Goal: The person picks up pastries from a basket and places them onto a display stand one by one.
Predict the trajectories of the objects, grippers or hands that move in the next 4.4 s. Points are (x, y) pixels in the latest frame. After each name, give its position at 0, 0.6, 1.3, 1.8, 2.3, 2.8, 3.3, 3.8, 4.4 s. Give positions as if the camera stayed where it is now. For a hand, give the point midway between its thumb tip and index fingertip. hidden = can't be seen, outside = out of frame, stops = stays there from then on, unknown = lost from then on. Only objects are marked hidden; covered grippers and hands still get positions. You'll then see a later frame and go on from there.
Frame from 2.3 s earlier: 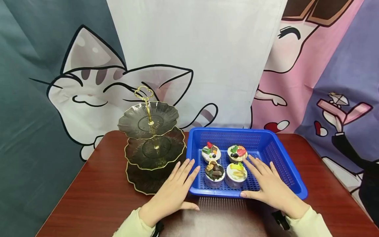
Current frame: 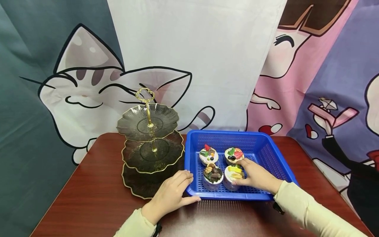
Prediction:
yellow fruit-topped cup dessert: (233, 178) (234, 178) (236, 176) (239, 176) (246, 175) (243, 160) (231, 140) (221, 128) (207, 113)
right hand: (234, 174) (234, 176) (237, 175) (240, 173) (247, 172) (247, 157) (234, 139) (225, 126) (210, 111)

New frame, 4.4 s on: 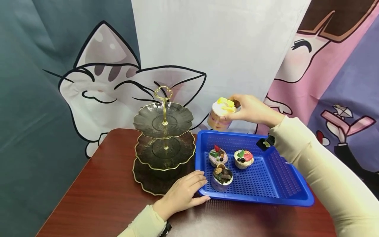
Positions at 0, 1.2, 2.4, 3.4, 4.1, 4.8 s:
yellow fruit-topped cup dessert: (222, 114) (187, 99) (170, 104) stops
right hand: (224, 112) (188, 99) (171, 102) (180, 100) (201, 103) (214, 119)

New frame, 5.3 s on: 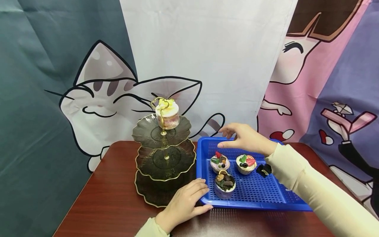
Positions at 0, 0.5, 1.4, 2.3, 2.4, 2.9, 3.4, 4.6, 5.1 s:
right hand: (219, 139) (222, 152) (228, 170) (230, 180) (230, 180) (229, 180) (226, 184) stops

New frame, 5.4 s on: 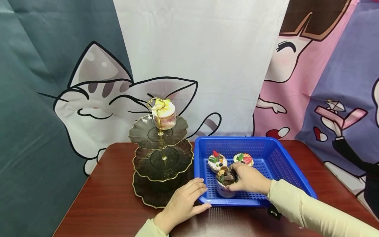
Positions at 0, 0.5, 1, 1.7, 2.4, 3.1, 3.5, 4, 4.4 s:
chocolate-topped cup dessert: (226, 182) (229, 179) (230, 169) (227, 150) (214, 131) (190, 120) (180, 120) (169, 125) (165, 126)
right hand: (228, 181) (232, 180) (234, 171) (230, 150) (217, 132) (192, 120) (181, 119) (169, 124) (166, 127)

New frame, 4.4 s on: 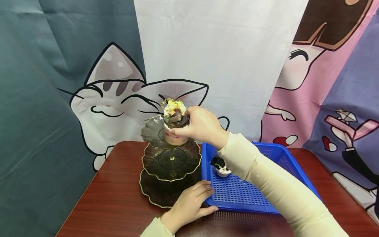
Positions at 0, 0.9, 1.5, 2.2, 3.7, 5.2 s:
right hand: (178, 128) (176, 128) (179, 126) (182, 126) (215, 139) (224, 159)

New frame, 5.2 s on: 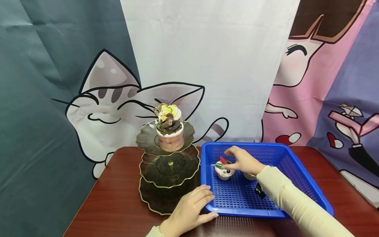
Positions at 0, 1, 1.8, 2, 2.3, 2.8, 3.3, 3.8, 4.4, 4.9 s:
mixed fruit cupcake with pale pink icing: (224, 170) (224, 169) (224, 169) (224, 169) (224, 168) (224, 166) (225, 160) (226, 156) (223, 155) (217, 155)
right hand: (223, 162) (223, 168) (224, 170) (224, 170) (224, 169) (224, 166) (226, 161) (226, 156) (223, 154) (218, 153)

